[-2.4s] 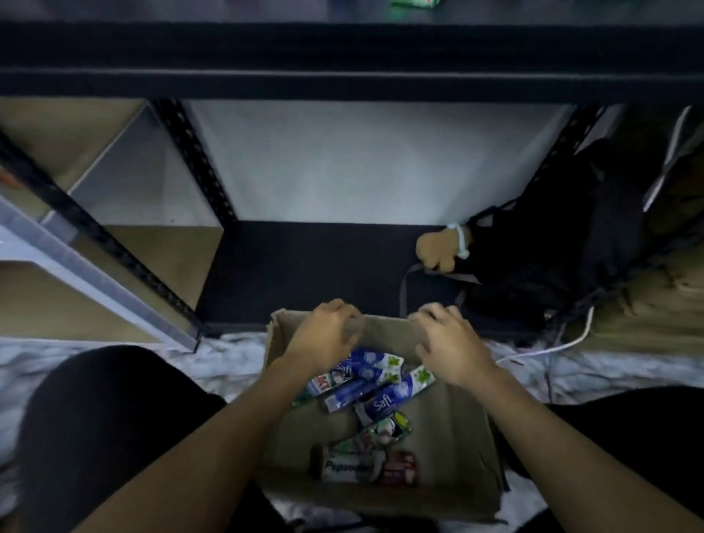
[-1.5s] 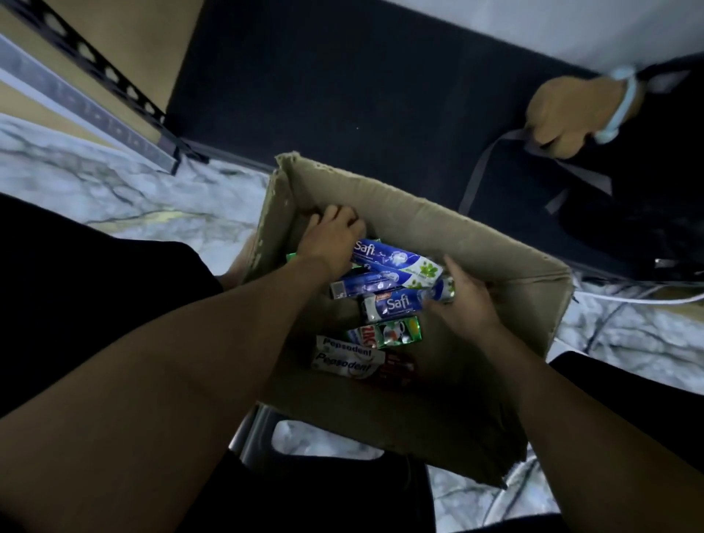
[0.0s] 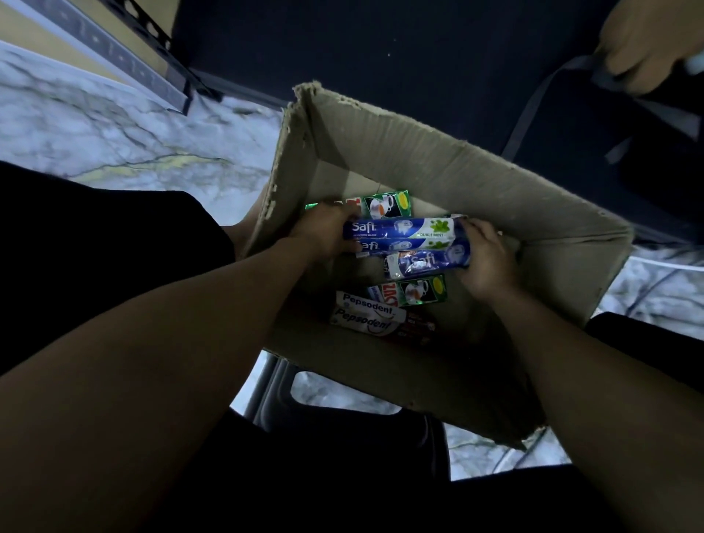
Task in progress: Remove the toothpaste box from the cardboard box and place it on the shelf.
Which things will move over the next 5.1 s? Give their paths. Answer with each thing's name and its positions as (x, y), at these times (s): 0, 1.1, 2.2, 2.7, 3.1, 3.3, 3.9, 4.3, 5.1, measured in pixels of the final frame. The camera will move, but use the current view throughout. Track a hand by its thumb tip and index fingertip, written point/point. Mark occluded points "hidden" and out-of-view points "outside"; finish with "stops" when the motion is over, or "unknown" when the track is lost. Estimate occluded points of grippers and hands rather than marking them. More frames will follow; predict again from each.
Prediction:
blue Safi toothpaste box: (429, 262) (443, 281) hidden hidden hidden hidden hidden hidden hidden
left hand: (359, 247)/(358, 215) (384, 227)/(384, 212) unknown
right hand: (452, 267)/(464, 221) (449, 307)/(456, 267) unknown

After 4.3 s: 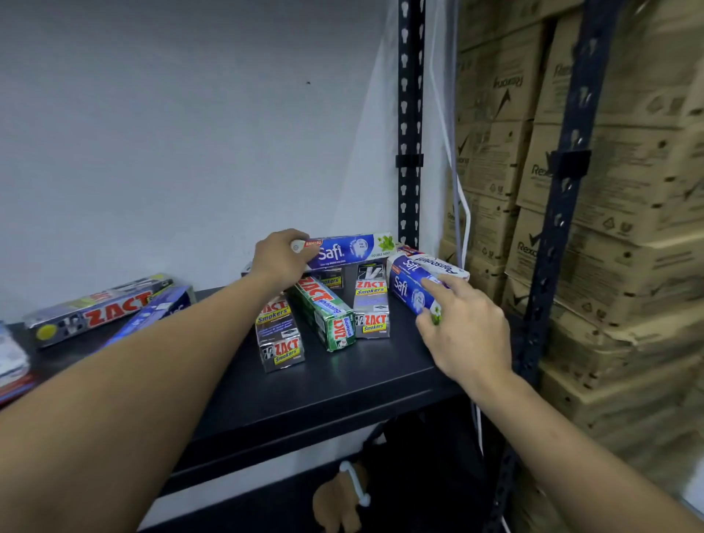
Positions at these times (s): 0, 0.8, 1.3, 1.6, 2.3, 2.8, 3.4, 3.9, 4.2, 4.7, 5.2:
left hand: (317, 243)/(306, 239) (333, 268)/(303, 246) (330, 324)/(313, 280) outside/(266, 484) outside outside outside outside outside outside outside
right hand: (428, 310)/(430, 286) (426, 306)/(429, 279) (413, 346)/(418, 307) (351, 500)/(352, 448) outside outside outside outside outside outside outside

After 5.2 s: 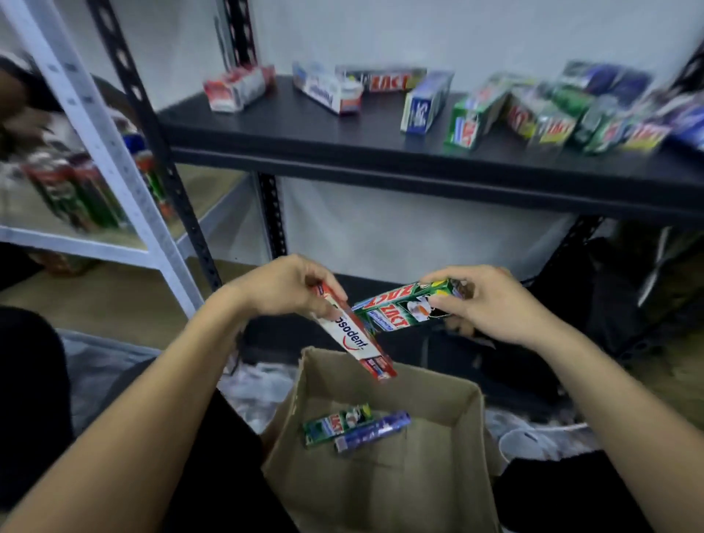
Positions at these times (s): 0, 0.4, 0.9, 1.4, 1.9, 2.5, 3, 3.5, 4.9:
blue Safi toothpaste box: (373, 432) (373, 432) (373, 432) (373, 432) (373, 432) (373, 432) (373, 432) (373, 432) (383, 460)
red and white Pepsodent toothpaste box: (354, 334) (318, 153) (240, 45) (282, 80) stops
green Zact toothpaste box: (405, 307) (412, 119) (438, 6) (382, 54) (382, 71) (390, 73) stops
green Zact toothpaste box: (337, 423) (337, 423) (337, 423) (337, 423) (337, 423) (337, 423) (337, 423) (337, 423) (352, 432)
left hand: (332, 317)/(339, 306) (265, 116)/(277, 97) (228, 33)/(220, 16) (272, 92)/(258, 70) (273, 94)/(259, 72) (302, 97)/(295, 70) (365, 263)/(364, 242) (342, 416)/(335, 402) (341, 455)/(332, 433)
right hand: (429, 300)/(420, 287) (472, 105)/(458, 79) outside (364, 55)/(379, 49) (372, 88)/(391, 72) (366, 112)/(381, 74) (404, 262)/(408, 239) (412, 412)/(409, 395) (408, 457)/(400, 424)

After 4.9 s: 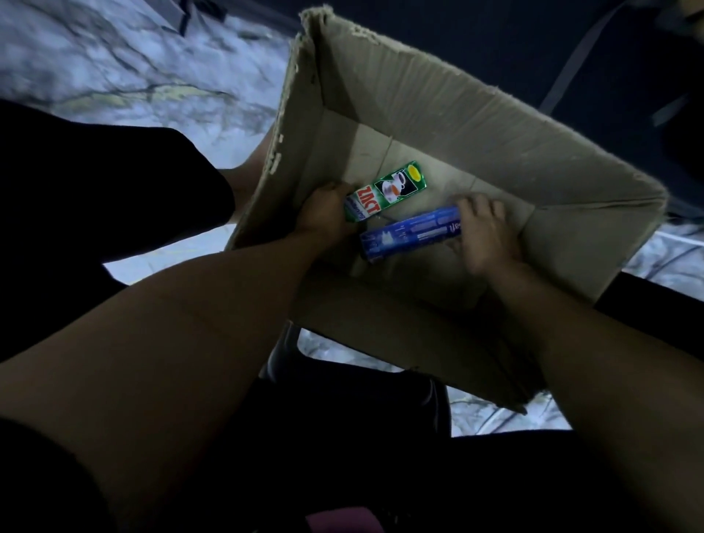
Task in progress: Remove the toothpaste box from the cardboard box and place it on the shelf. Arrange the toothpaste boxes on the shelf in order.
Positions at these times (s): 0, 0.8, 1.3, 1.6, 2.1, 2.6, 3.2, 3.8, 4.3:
blue Safi toothpaste box: (414, 232) (407, 258) (432, 245) (490, 236) hidden hidden hidden hidden hidden
green Zact toothpaste box: (380, 193) (384, 206) (382, 189) (411, 150) hidden hidden hidden hidden hidden
left hand: (358, 223)/(351, 189) (370, 229)/(364, 200) (374, 202)/(363, 182) (399, 157)/(392, 128) unknown
right hand: (449, 244)/(455, 198) (440, 286)/(442, 244) (459, 279)/(465, 251) (513, 274)/(525, 246) unknown

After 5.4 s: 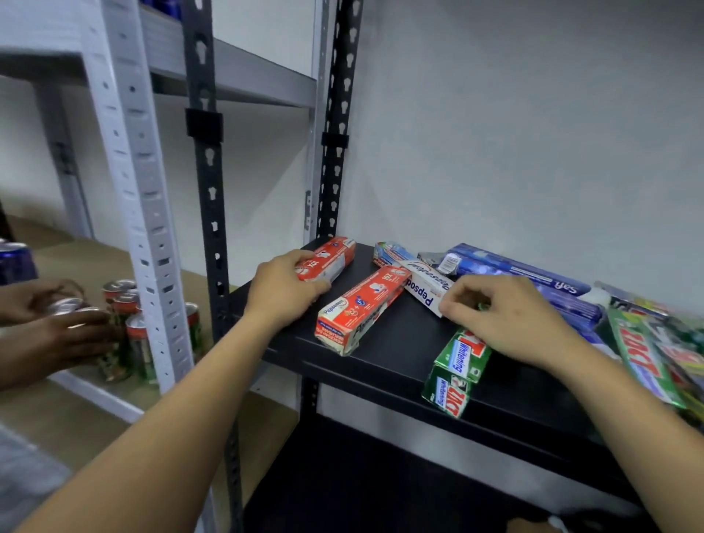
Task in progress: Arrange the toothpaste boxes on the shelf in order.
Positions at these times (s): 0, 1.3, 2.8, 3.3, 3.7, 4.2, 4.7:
red and white Pepsodent toothpaste box: (327, 260) (341, 287) (319, 306) (322, 310) stops
white Pepsodent toothpaste box: (420, 280) (391, 248) (356, 247) (360, 253) (365, 252) (382, 256) (377, 252)
left hand: (331, 278)/(311, 247) (328, 264)/(335, 269) (352, 256)/(345, 242) (328, 240)/(334, 243) (327, 238)/(332, 243) (329, 240)/(332, 245) (349, 242)/(334, 235)
right hand: (444, 309)/(449, 316) (410, 235)/(413, 227) (364, 262)/(366, 242) (380, 246)/(337, 238) (378, 260)/(348, 241) (373, 256)/(374, 245) (402, 255)/(401, 229)

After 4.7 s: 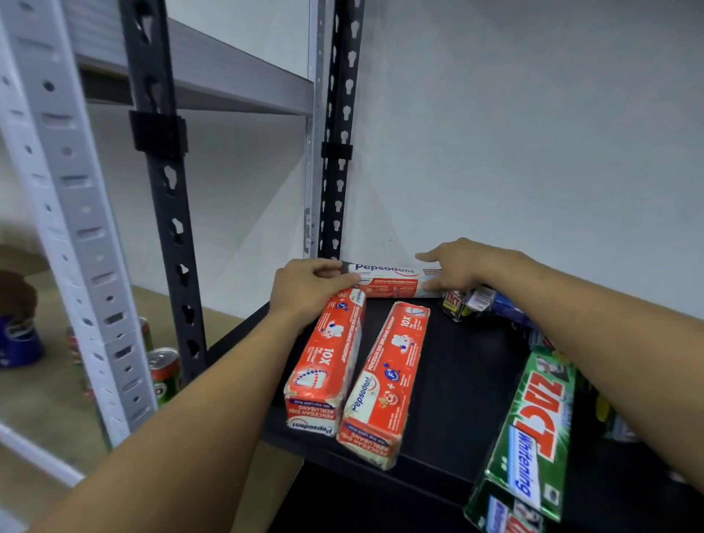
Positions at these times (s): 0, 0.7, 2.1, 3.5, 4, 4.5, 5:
blue Safi toothpaste box: (508, 306) (508, 306) (508, 306) outside outside outside outside
green Zact toothpaste box: hidden hidden hidden (559, 363) (559, 363) (560, 353) (546, 319)
white Pepsodent toothpaste box: (391, 279) (376, 280) (375, 275) (447, 278) stops
silver Zact toothpaste box: (468, 302) (468, 302) (468, 302) (543, 287) outside outside outside
left hand: (360, 272)/(340, 262) (328, 259)/(316, 254) (318, 263)/(325, 260) (516, 289)/(493, 268) outside/(677, 366) (683, 415)/(622, 373) (652, 380)/(591, 374)
right hand: (422, 283)/(418, 251) (428, 286)/(426, 260) (428, 289)/(432, 254) outside outside outside outside

